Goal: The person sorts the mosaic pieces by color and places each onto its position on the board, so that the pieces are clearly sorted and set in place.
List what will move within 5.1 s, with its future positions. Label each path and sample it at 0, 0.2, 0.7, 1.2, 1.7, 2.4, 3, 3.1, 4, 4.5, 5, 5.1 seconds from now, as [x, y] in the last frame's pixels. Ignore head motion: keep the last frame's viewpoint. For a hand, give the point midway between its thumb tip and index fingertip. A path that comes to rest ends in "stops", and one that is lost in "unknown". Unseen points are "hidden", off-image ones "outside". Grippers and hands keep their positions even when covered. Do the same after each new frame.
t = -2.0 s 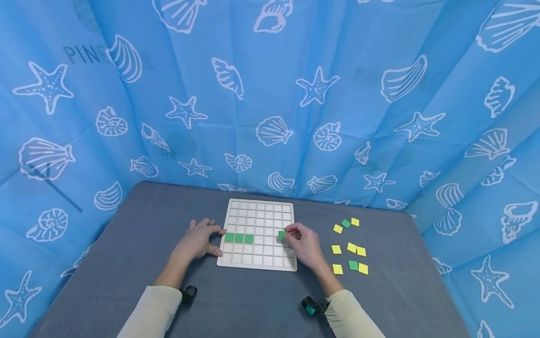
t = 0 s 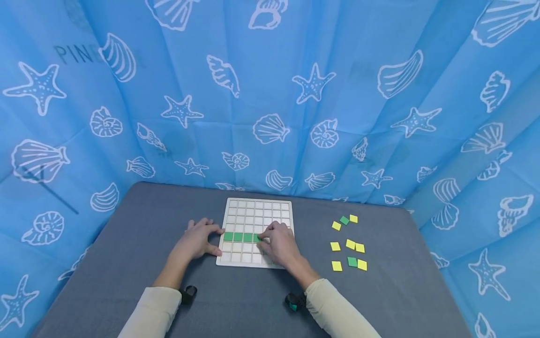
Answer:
green square tile: [344, 221] [344, 221] [344, 221] [344, 221] [344, 221] [344, 221] [344, 221] [344, 221] [344, 223] [344, 218] [326, 217] [322, 217]
right hand: [262, 240] [263, 239] [266, 231] [280, 229] unknown

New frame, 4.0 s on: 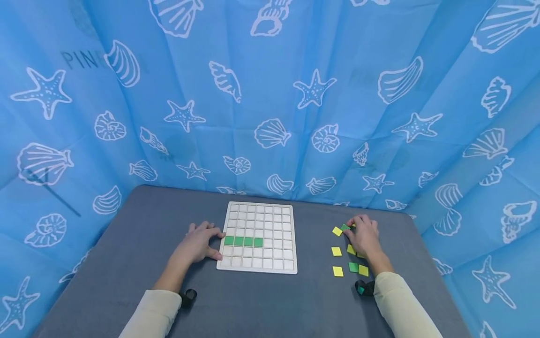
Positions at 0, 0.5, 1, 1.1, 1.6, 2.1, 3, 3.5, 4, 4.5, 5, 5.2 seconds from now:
green square tile: [345, 227] [345, 222] [327, 221] [323, 221] [310, 224] [298, 233] [279, 243] [271, 244] stops
right hand: [351, 228] [350, 224] [333, 221] [329, 222] [316, 224] [304, 231] [285, 241] [279, 242] [274, 241] [273, 244] [275, 237] [276, 235]

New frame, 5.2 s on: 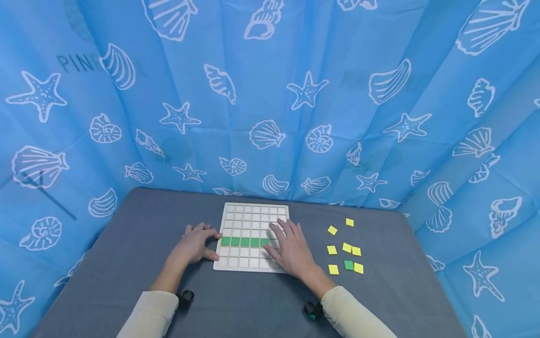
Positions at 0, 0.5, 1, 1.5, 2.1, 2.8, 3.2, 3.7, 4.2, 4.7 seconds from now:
green square tile: [348, 266] [348, 266] [348, 266] [348, 266] [348, 266] [348, 266] [348, 264] [345, 261] [332, 250] [317, 244]
right hand: [272, 235] [283, 235] [303, 234] [328, 237] [343, 246] [353, 261] [353, 266] [349, 264] [338, 251] [323, 244]

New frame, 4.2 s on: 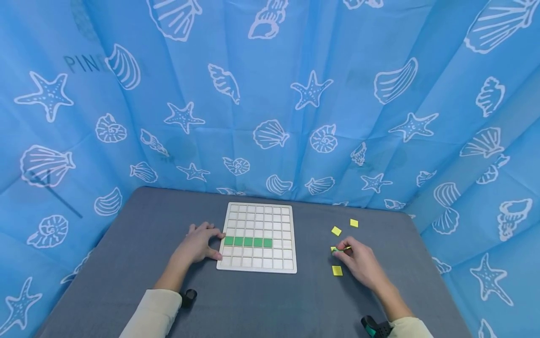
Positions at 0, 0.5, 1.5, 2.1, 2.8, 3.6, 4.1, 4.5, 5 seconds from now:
green square tile: [336, 251] [321, 245] [288, 246] [278, 243] stops
right hand: [342, 252] [327, 245] [296, 244] [285, 240] [282, 242] [284, 233] [292, 233] [303, 235] [321, 237]

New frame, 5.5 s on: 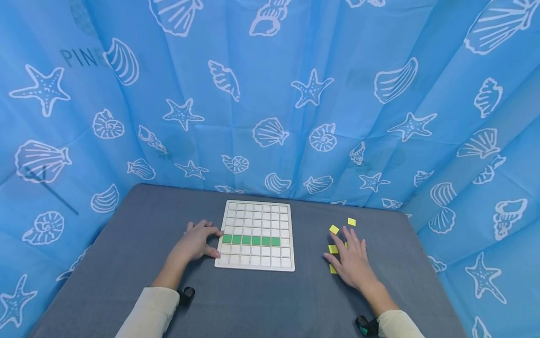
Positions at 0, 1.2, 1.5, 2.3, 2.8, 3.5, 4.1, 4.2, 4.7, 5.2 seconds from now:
yellow square tile: [333, 249] [330, 250] [322, 247] [296, 241] [277, 242] [252, 242] [234, 246] [231, 245] [225, 246] [223, 248]
right hand: [333, 243] [335, 252] [327, 248] [301, 242] [282, 240] [259, 241] [241, 244] [239, 245] [232, 245] [231, 246]

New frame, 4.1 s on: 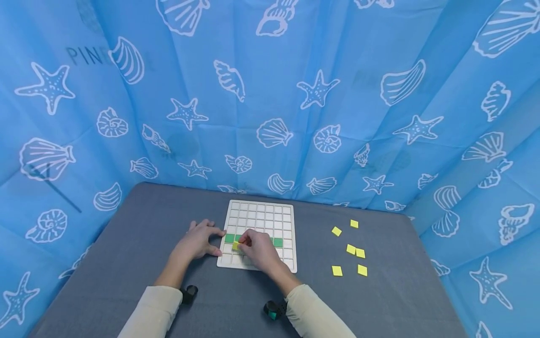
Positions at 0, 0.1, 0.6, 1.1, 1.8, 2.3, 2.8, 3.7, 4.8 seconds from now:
right hand: [244, 245] [241, 245] [235, 246] [234, 247] [237, 241] [252, 234] [265, 230] [296, 224] [336, 228]

